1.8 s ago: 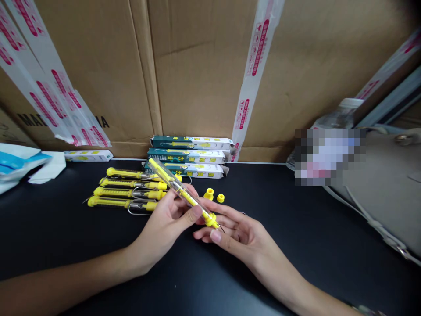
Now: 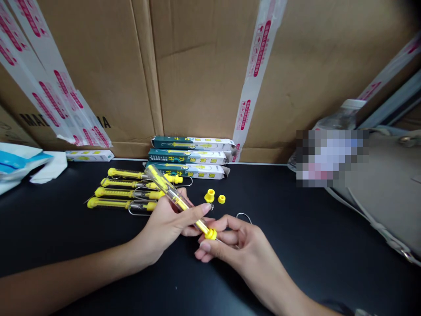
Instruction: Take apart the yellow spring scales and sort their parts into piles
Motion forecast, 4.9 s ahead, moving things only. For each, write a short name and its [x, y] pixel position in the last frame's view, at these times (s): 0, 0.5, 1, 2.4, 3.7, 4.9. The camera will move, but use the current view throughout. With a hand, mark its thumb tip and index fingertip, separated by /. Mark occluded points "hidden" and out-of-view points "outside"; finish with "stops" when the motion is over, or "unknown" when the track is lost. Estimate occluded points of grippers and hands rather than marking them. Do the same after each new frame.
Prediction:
clear plastic tube: [172, 194] [169, 194] [170, 195] [209, 159] [215, 159] [215, 161]
yellow scale rod with spring: [184, 207] [185, 207] [185, 212] [200, 244] [196, 248] [199, 222]
yellow ring end cap: [211, 234] [219, 234] hidden hidden hidden [230, 226]
left hand: [213, 206]/[187, 209] [211, 206]/[194, 211] [206, 197]/[194, 214] [216, 182]/[211, 165] [214, 181]/[216, 162] [191, 223]/[197, 208]
right hand: [199, 243]/[211, 243] [207, 235]/[204, 231] [201, 246]/[194, 244] [223, 258]/[208, 268] [221, 262]/[202, 262] [219, 232]/[214, 215]

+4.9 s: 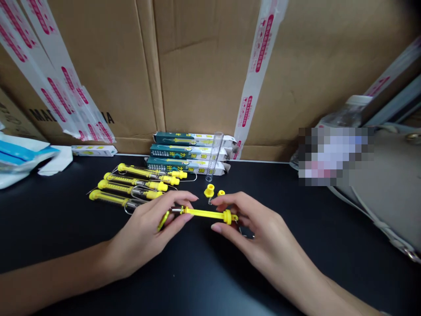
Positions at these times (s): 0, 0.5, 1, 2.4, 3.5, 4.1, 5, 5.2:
yellow scale rod with spring: [197, 212] [199, 214] [192, 212] [188, 224] [194, 212] [196, 212] [204, 225] [201, 222]
metal hook: [244, 230] hidden hidden hidden [211, 221] [210, 219] [210, 235] [211, 225]
yellow ring end cap: [227, 217] [223, 213] [228, 207] [211, 226] hidden [195, 213] hidden hidden
left hand: [189, 213]/[196, 199] [183, 225]/[196, 212] [181, 220]/[186, 195] [224, 254]/[217, 206] [197, 213]/[204, 215] [201, 220]/[207, 213] [200, 227]/[210, 225] [199, 222]/[208, 222]
right hand: [216, 222]/[212, 207] [219, 222]/[216, 206] [225, 215]/[220, 200] [214, 235]/[207, 218] [216, 231]/[210, 214] [219, 239]/[214, 238] [218, 236]/[209, 216] [217, 239]/[209, 237]

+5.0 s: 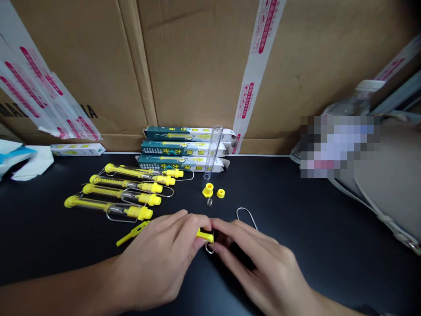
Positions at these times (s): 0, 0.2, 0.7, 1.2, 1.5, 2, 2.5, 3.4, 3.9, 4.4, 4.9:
yellow scale rod with spring: [202, 234] [199, 231] [202, 239] [195, 232] [195, 235] [195, 233] [195, 232] [194, 233] [194, 232] [195, 232] [198, 237]
metal hook: [210, 246] [211, 233] [207, 232] [204, 237] [204, 239] [202, 232] [201, 231] [199, 231] [198, 229] [199, 229] [205, 232]
left hand: [198, 237]/[209, 233] [197, 232]/[207, 230] [230, 278]/[197, 244] [214, 254]/[192, 240] [224, 265]/[196, 238] [202, 241]/[198, 242] [197, 237]/[193, 248] [219, 256]/[191, 242] [210, 248]/[192, 244] [208, 246]/[193, 239] [222, 263]/[194, 243]
right hand: [219, 245]/[208, 225] [217, 249]/[208, 248] [207, 243]/[205, 269] [210, 252]/[205, 237] [209, 260]/[211, 260] [204, 240]/[211, 256] [205, 238]/[210, 254] [201, 234]/[209, 253] [201, 234]/[207, 251] [200, 235]/[209, 252] [210, 236]/[207, 223]

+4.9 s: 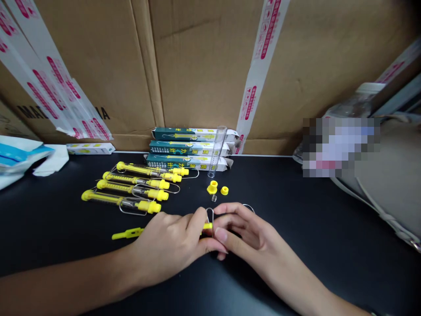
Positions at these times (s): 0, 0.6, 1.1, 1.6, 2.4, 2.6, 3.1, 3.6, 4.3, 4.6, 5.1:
yellow scale rod with spring: [205, 226] [211, 245] [214, 244] [210, 245] [208, 224] [207, 221] [205, 218] [204, 214] [207, 217] [209, 220] [209, 220]
metal hook: [212, 221] [219, 250] [221, 255] [226, 240] [241, 209] [241, 212] [235, 213] stops
yellow ring end cap: hidden hidden hidden hidden hidden hidden hidden [207, 213] [240, 189] [235, 190] [224, 189]
left hand: [228, 249]/[201, 233] [223, 271]/[202, 241] [233, 267]/[201, 241] [231, 270]/[197, 243] [201, 225]/[206, 228] [201, 224]/[208, 222] [200, 221]/[210, 208] [206, 218]/[211, 205] [209, 222]/[210, 216] [209, 222]/[210, 223] [209, 223]/[209, 224]
right hand: [217, 224]/[213, 214] [210, 234]/[225, 246] [211, 228]/[220, 246] [224, 218]/[230, 233] [237, 196]/[237, 200] [233, 199]/[233, 201] [244, 191]/[238, 193] [239, 195]/[235, 195] [237, 192]/[234, 186] [235, 191]/[233, 185] [226, 192]/[221, 186]

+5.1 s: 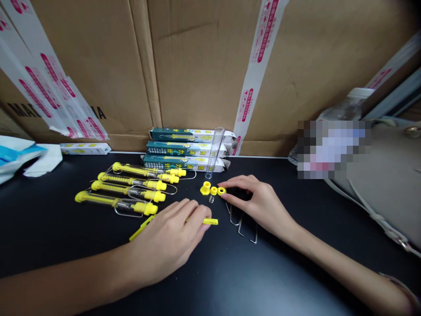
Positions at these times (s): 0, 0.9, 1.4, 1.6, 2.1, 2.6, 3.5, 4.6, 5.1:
yellow scale rod with spring: [207, 221] [205, 224] [226, 232] [231, 239] [213, 235] [225, 235] [209, 213] [199, 212] [201, 221]
small metal spring: [212, 199] [212, 199] [212, 199] [212, 199] [212, 200] [214, 217] hidden hidden hidden
left hand: [206, 224]/[206, 225] [199, 232]/[222, 226] [201, 237]/[225, 229] [204, 242]/[230, 235] [207, 243]/[232, 239] [210, 235]/[230, 228] [206, 214]/[202, 208] [194, 213]/[193, 203] [198, 221]/[196, 214]
right hand: [223, 193]/[218, 187] [224, 193]/[220, 185] [227, 193]/[222, 183] [217, 201]/[213, 192] [213, 202]/[211, 199] [215, 221]/[210, 214] [215, 219]/[209, 218] [227, 211]/[213, 206] [218, 234]/[211, 216]

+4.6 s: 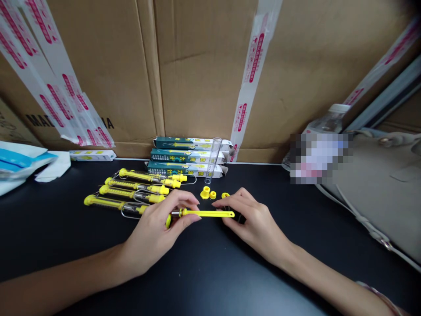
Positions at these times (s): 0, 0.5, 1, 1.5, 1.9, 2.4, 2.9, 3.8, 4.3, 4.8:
yellow scale rod with spring: [201, 213] [203, 221] [221, 204] [215, 228] [213, 220] [184, 223] [201, 233] [201, 234] [205, 226] [205, 231]
left hand: [196, 213]/[195, 205] [200, 222]/[198, 215] [195, 207]/[198, 199] [189, 203]/[182, 199] [193, 206]/[183, 218] [188, 207]/[192, 230] [206, 237]/[206, 246] [203, 232]/[202, 239] [201, 227]/[207, 226] [209, 234]/[206, 237]
right hand: [226, 213]/[213, 208] [217, 233]/[211, 217] [236, 211]/[226, 207] [229, 250]/[213, 250] [221, 238]/[211, 235] [203, 255]/[201, 233] [209, 240]/[201, 225] [219, 231]/[215, 234] [218, 227]/[212, 231] [220, 230]/[218, 236]

